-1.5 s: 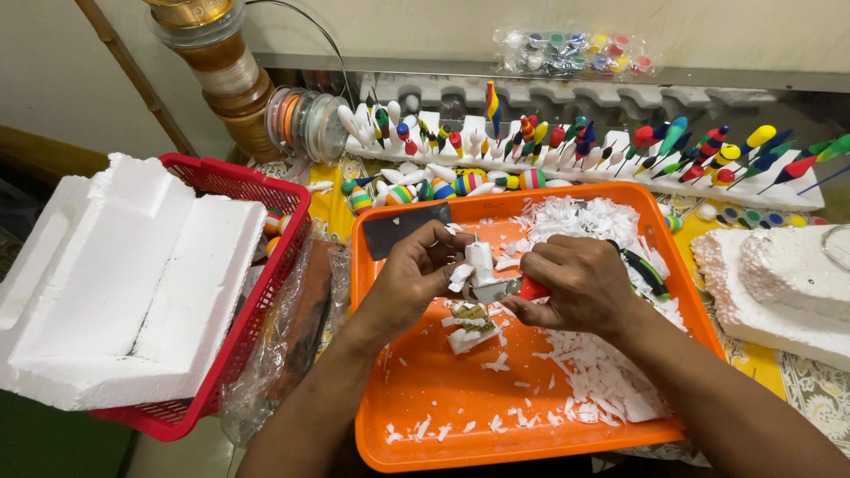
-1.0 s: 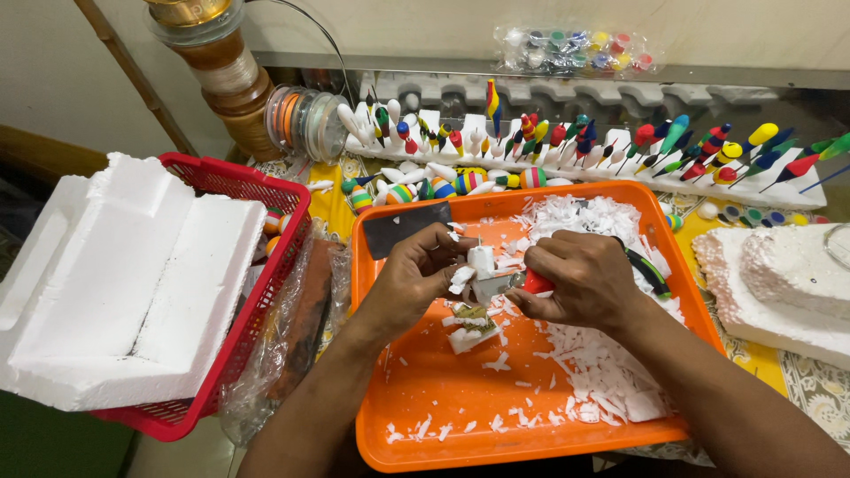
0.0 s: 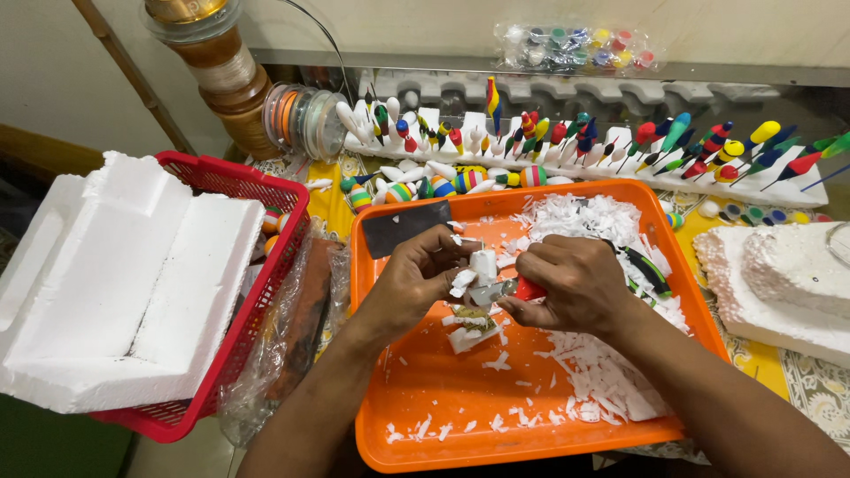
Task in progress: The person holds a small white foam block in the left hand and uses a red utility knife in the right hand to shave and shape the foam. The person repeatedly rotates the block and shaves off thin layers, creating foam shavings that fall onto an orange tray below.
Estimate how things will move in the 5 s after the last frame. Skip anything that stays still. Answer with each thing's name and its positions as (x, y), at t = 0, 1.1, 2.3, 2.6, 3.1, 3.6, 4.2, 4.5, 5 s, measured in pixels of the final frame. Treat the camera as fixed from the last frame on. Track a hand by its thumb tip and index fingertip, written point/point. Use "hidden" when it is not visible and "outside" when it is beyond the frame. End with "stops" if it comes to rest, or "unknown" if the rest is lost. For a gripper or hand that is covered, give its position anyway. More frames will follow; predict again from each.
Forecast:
small white foam block on a thin stick: (483, 268) (482, 270) (477, 247) (489, 270) (481, 261) (491, 261) (494, 266) (493, 270) (493, 280)
red utility knife: (526, 288) (528, 289) (562, 261) (568, 252) (540, 267) (531, 275) (531, 278) (531, 277) (541, 269)
left hand: (471, 269)/(464, 263) (469, 271)/(471, 255) (462, 254)/(455, 233) (481, 289)/(484, 253) (480, 277)/(477, 240) (477, 291)/(491, 238) (480, 294)/(496, 246) (482, 298)/(495, 253) (485, 301)/(498, 256)
right hand: (499, 300)/(533, 285) (503, 303)/(537, 288) (522, 264)/(531, 276) (527, 254)/(532, 271) (516, 277)/(525, 260) (507, 286)/(527, 267) (507, 289)/(533, 277) (506, 290)/(534, 277) (517, 277)/(543, 268)

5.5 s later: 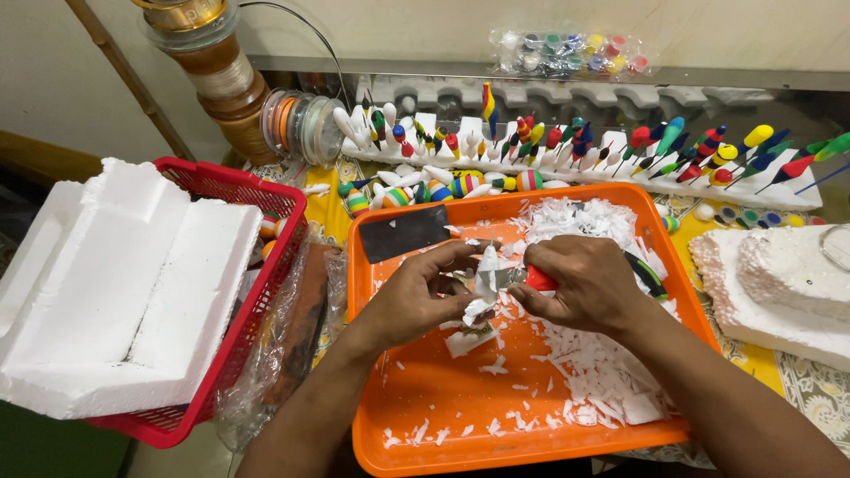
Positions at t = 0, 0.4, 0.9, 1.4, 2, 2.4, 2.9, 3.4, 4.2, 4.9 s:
red utility knife: (534, 278) (529, 279) (528, 275) (538, 266) (531, 286) (523, 292) (526, 288) (527, 290) (525, 284) (533, 273)
left hand: (482, 300)/(489, 248) (477, 301)/(485, 251) (482, 307)/(492, 257) (482, 307)/(492, 261) (471, 298)/(489, 241) (474, 309)/(496, 244) (479, 304)/(493, 240) (484, 310)/(496, 246) (489, 317)/(501, 250) (487, 318)/(497, 260)
right hand: (513, 288)/(537, 275) (507, 292)/(532, 279) (505, 288)/(531, 276) (517, 276)/(541, 265) (511, 299)/(533, 283) (500, 302)/(522, 290) (501, 296)/(529, 286) (501, 298)/(534, 293) (501, 295)/(527, 285) (510, 281)/(534, 275)

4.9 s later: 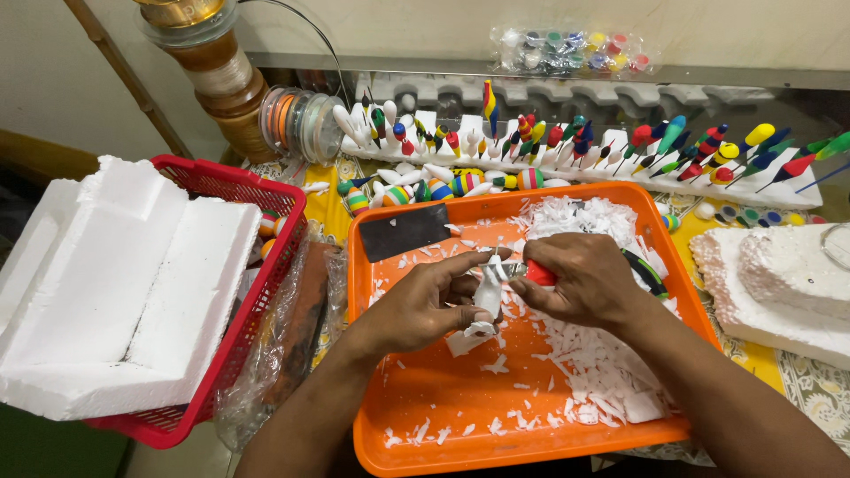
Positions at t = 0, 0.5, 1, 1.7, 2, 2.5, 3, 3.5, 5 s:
red utility knife: (535, 272) (526, 291) (537, 278) (540, 273) (530, 282) (542, 273) (525, 288) (530, 276) (530, 287)
left hand: (488, 317)/(499, 259) (488, 319)/(497, 254) (485, 317)/(491, 259) (491, 317)/(501, 259) (487, 316)/(503, 255) (488, 313)/(507, 253) (493, 312)/(509, 248) (493, 314)/(513, 252) (477, 302)/(496, 250)
right hand: (512, 280)/(536, 274) (501, 301)/(528, 287) (516, 290)/(538, 278) (518, 285)/(535, 274) (506, 293)/(525, 277) (521, 282)/(535, 269) (501, 298)/(531, 286) (509, 286)/(532, 272) (506, 299)/(532, 282)

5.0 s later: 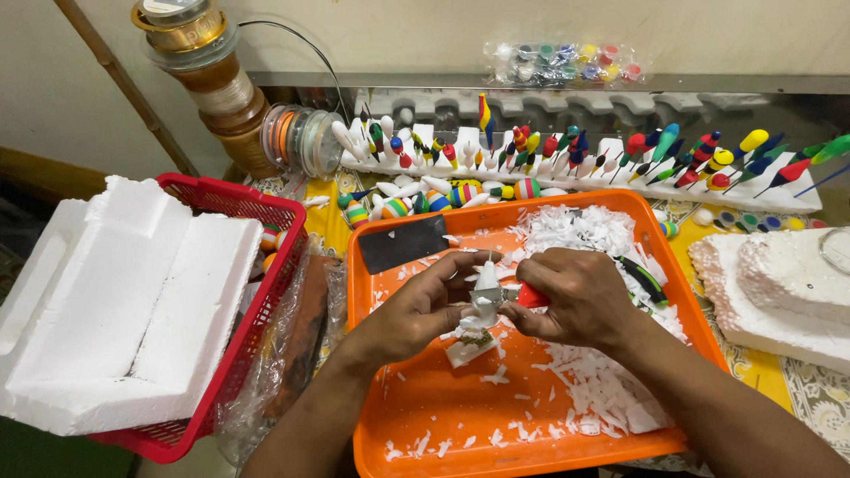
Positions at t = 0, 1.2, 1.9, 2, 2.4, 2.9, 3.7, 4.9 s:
small white foam block on a thin stick: (486, 285) (474, 272) (483, 286) (482, 287) (473, 259) (484, 278) stops
red utility knife: (527, 296) (541, 283) (571, 256) (563, 262) (548, 267) (521, 295) (531, 287) (521, 298)
left hand: (474, 313)/(493, 260) (466, 283)/(455, 259) (480, 294)/(482, 269) (480, 293)/(483, 270) (470, 287)/(467, 244) (473, 302)/(482, 250) (479, 311)/(482, 260) (466, 305)/(476, 260)
right hand: (504, 309)/(530, 291) (509, 293)/(515, 299) (533, 257)/(535, 266) (528, 264)/(536, 270) (516, 280)/(522, 255) (499, 309)/(508, 284) (507, 297)/(532, 283) (499, 307)/(518, 291)

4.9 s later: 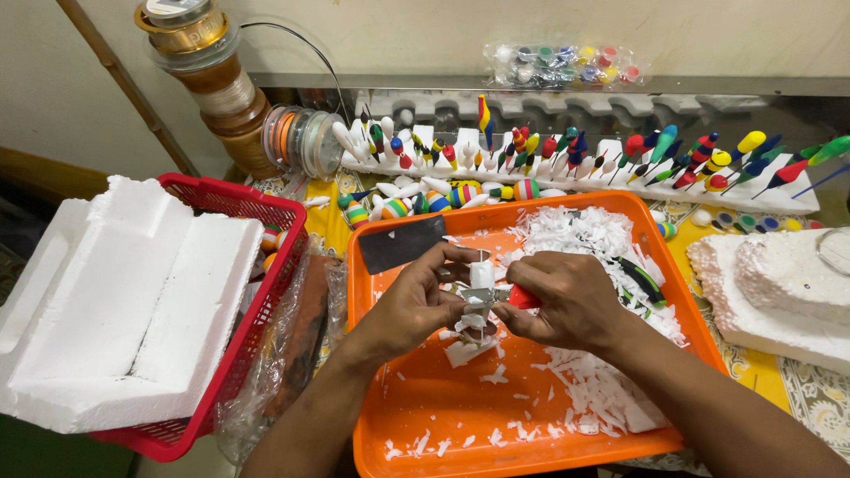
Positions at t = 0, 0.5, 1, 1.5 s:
red utility knife: (519, 297) (531, 283) (531, 290) (515, 305)
right hand: (497, 307)/(516, 291) (508, 294)/(525, 278) (510, 304)/(520, 286) (490, 315)/(519, 302)

